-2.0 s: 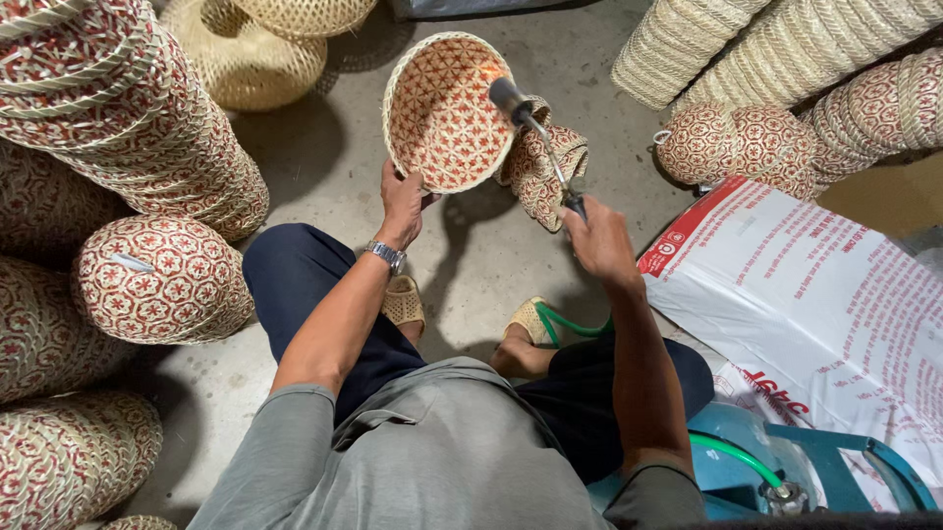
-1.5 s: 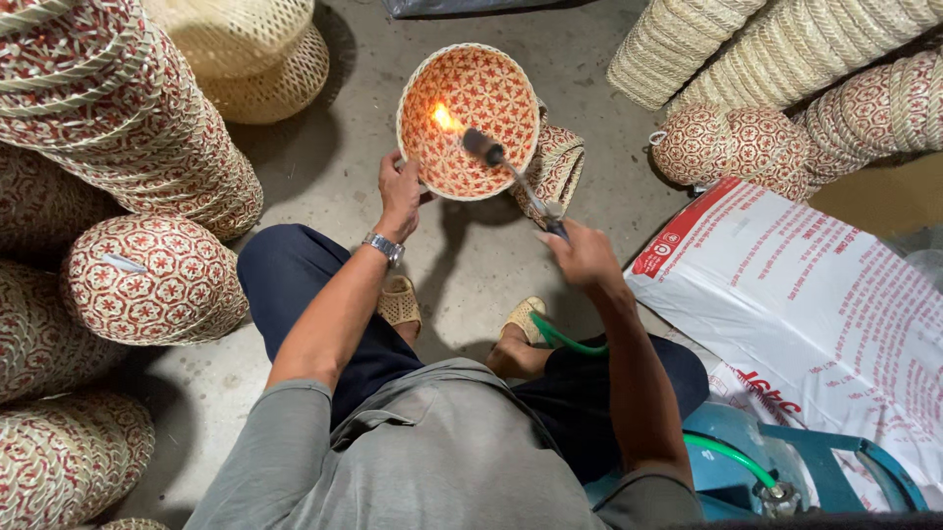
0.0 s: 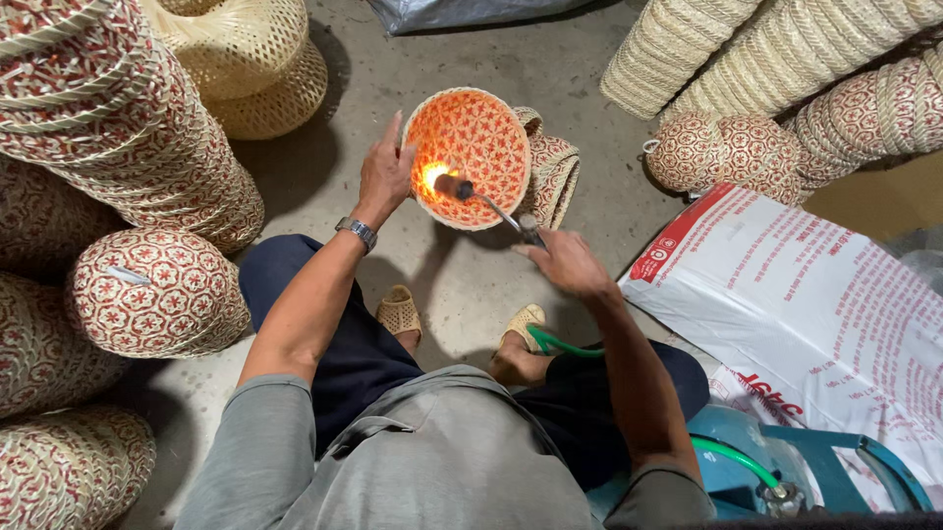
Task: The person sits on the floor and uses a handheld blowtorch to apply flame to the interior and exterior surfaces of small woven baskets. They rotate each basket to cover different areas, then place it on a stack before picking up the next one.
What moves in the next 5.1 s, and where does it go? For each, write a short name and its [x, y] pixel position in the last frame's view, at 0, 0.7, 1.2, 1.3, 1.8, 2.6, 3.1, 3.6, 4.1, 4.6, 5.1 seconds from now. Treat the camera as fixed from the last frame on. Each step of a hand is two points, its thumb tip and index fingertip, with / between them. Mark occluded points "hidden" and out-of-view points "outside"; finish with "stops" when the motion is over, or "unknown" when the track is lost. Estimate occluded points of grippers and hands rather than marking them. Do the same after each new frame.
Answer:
gas blowtorch with green hose: [492, 208] [533, 205] [561, 204] [564, 217] [529, 213] [517, 205] [518, 173] [603, 168] [593, 175] [604, 172] [608, 171]
red-patterned woven basket: [466, 158] [467, 190] [444, 173] [445, 159] [391, 129] [408, 132] [423, 132] [271, 138] [144, 283] [157, 278] [145, 273]
left hand: [414, 147]/[398, 111] [444, 226]/[426, 176] [433, 228]/[423, 199] [428, 217]/[415, 189] [400, 172]/[367, 142] [353, 134]/[377, 131] [377, 132]/[391, 148] [179, 217]/[201, 182] [79, 373]/[89, 335] [116, 298]/[33, 339] [131, 256]/[48, 264]
right hand: [521, 248]/[536, 243] [559, 242]/[572, 243] [587, 253]/[606, 272] [588, 263]/[609, 283] [580, 267]/[595, 287] [567, 262]/[579, 283] [566, 231]/[571, 245] [612, 232]/[613, 246] [605, 232]/[608, 248] [616, 234]/[620, 250] [614, 227]/[617, 244]

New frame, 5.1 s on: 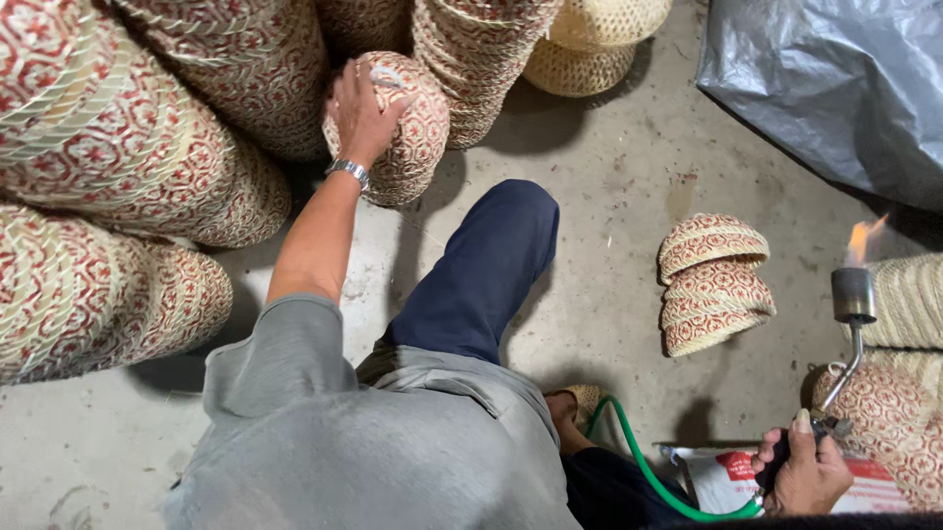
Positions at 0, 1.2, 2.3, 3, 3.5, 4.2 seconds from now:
gas blowtorch with green hose: [847, 368] outside [924, 372] [844, 373] [748, 295] [749, 341]
red-patterned woven basket: hidden [759, 299] [603, 291] [626, 247] [653, 231] [674, 212]
left hand: [412, 101]/[363, 63] [755, 331]/[780, 296] [604, 275]/[621, 272] [591, 228]/[590, 218] [607, 218]/[612, 199] [622, 211]/[633, 190]
right hand: [801, 417]/[787, 431] [889, 398]/[876, 413] [851, 401]/[841, 414] [795, 415]/[780, 434] [732, 352]/[735, 364] [731, 390]/[725, 415]

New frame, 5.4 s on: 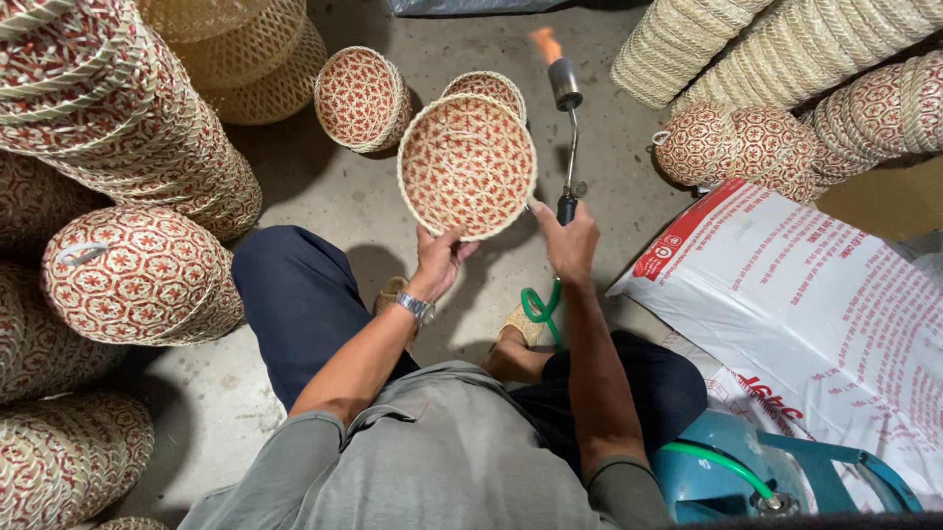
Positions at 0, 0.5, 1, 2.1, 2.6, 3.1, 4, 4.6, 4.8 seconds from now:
gas blowtorch with green hose: [572, 147] [594, 144] [543, 192] [553, 177] [512, 172] [509, 188] [521, 186] [542, 196] [552, 187]
red-patterned woven basket: [467, 166] [514, 231] [490, 183] [455, 160] [467, 151] [458, 124] [450, 118] [428, 100] [436, 103]
left hand: [460, 226]/[445, 207] [454, 187]/[440, 160] [434, 196]/[439, 192] [411, 184]/[396, 161] [425, 188]/[408, 167] [417, 172]/[396, 153] [413, 169]/[387, 150] [391, 151]/[371, 143] [386, 139]/[370, 134]
right hand: [535, 202]/[554, 222] [572, 215]/[594, 218] [574, 255]/[572, 259] [565, 231]/[574, 237] [529, 225]/[542, 233] [525, 238]/[539, 242] [541, 232]/[555, 238] [562, 253]/[572, 271] [570, 244]/[579, 268]

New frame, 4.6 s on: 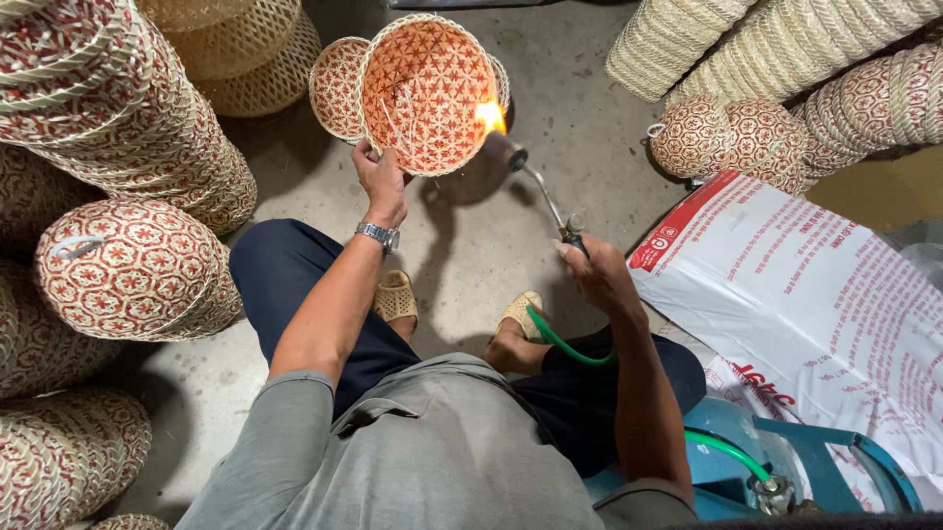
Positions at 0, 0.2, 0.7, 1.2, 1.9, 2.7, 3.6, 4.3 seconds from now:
gas blowtorch with green hose: [542, 191] [553, 182] [573, 181] [583, 195] [575, 197] [571, 190] [577, 182] [541, 200]
red-patterned woven basket: [427, 94] [435, 97] [445, 118] [443, 118] [440, 149] [441, 157] [425, 119] [417, 105]
left hand: [391, 146]/[370, 137] [385, 134]/[369, 128] [385, 111]/[382, 104] [384, 77]/[383, 66] [445, 91]/[462, 82] [417, 119]/[422, 122] [343, 110]/[364, 95] [350, 111]/[358, 97]
right hand: [563, 248]/[572, 266] [571, 239]/[580, 263] [590, 232]/[595, 259] [607, 245]/[608, 273] [607, 252]/[610, 280] [602, 237]/[607, 264] [612, 242]/[611, 270] [579, 259]/[583, 283]

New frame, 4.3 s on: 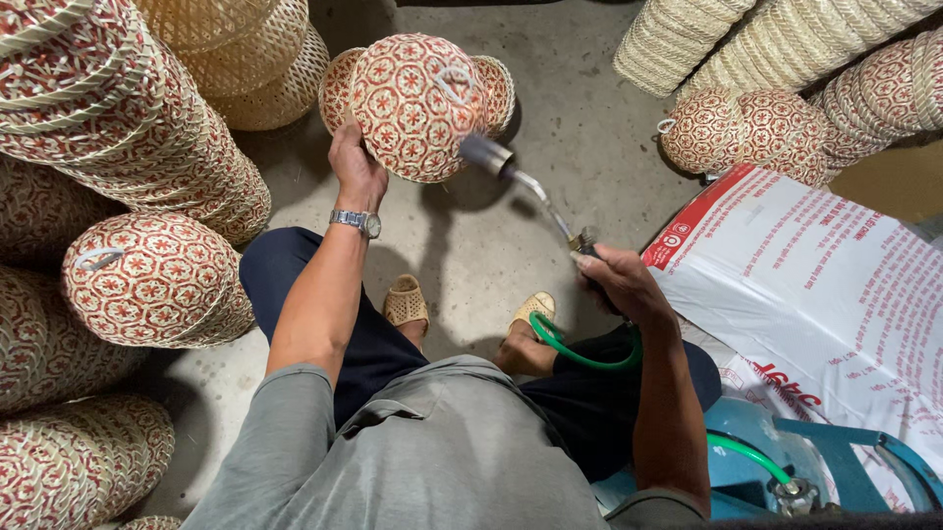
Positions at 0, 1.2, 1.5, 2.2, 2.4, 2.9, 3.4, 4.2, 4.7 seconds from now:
gas blowtorch with green hose: [542, 199] [581, 174] [541, 177] [565, 188] [550, 211] [538, 178] [539, 211] [610, 177] [589, 177]
red-patterned woven basket: [418, 109] [435, 135] [453, 138] [425, 123] [423, 112] [440, 144] [418, 116] [150, 199] [121, 261]
left hand: [352, 119]/[360, 104] [375, 116]/[387, 111] [407, 133]/[416, 131] [363, 125]/[370, 112] [355, 111]/[364, 98] [408, 118]/[416, 120] [361, 124]/[370, 109] [76, 293]/[58, 264] [91, 335]/[73, 326]
right hand: [583, 258]/[588, 282] [607, 220]/[612, 248] [583, 225]/[593, 251] [600, 247]/[606, 271] [595, 256]/[606, 279] [592, 225]/[592, 241] [581, 252]/[590, 275] [618, 222]/[622, 239] [600, 225]/[602, 243]

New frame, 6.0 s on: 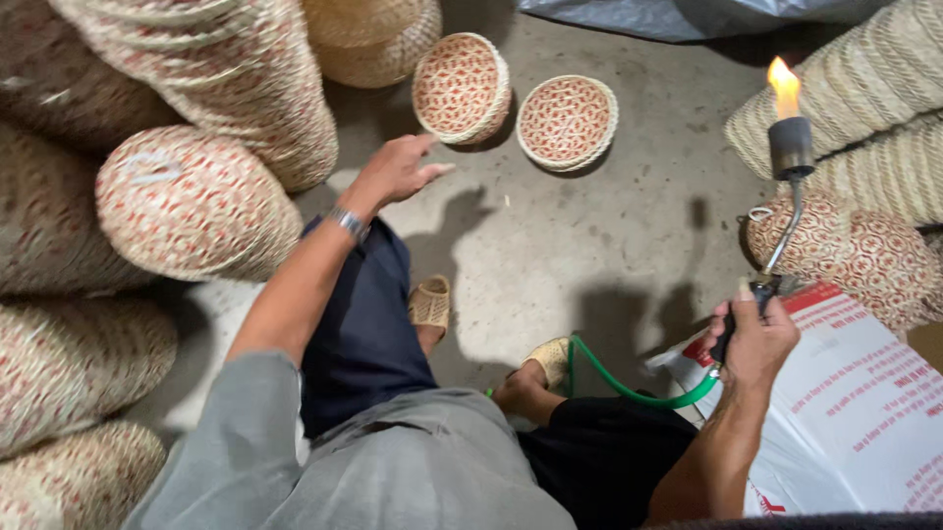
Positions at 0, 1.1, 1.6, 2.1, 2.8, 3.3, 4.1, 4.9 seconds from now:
gas blowtorch with green hose: [788, 233] [700, 145] [682, 184] [624, 278] [631, 295] [641, 294] [608, 298] [643, 288]
red-patterned woven basket: [460, 87] [512, 219] [569, 216] [564, 294] [481, 183] [471, 180] [481, 149] [486, 165]
red-patterned woven basket: hidden [536, 194] [622, 199] [573, 337] [559, 517] stops
left hand: [444, 172]/[434, 145] [543, 223]/[527, 236] [568, 208]/[576, 207] [559, 305]/[566, 304] [419, 133]/[419, 169] [387, 129]/[419, 135] [401, 143]/[434, 129] [421, 125]/[418, 160]
right hand: [742, 285]/[737, 300] [675, 207]/[678, 227] [648, 235]/[665, 248] [589, 303]/[611, 310] [651, 366]/[657, 393] [663, 370]/[668, 403] [626, 376]/[636, 391] [660, 360]/[664, 383]

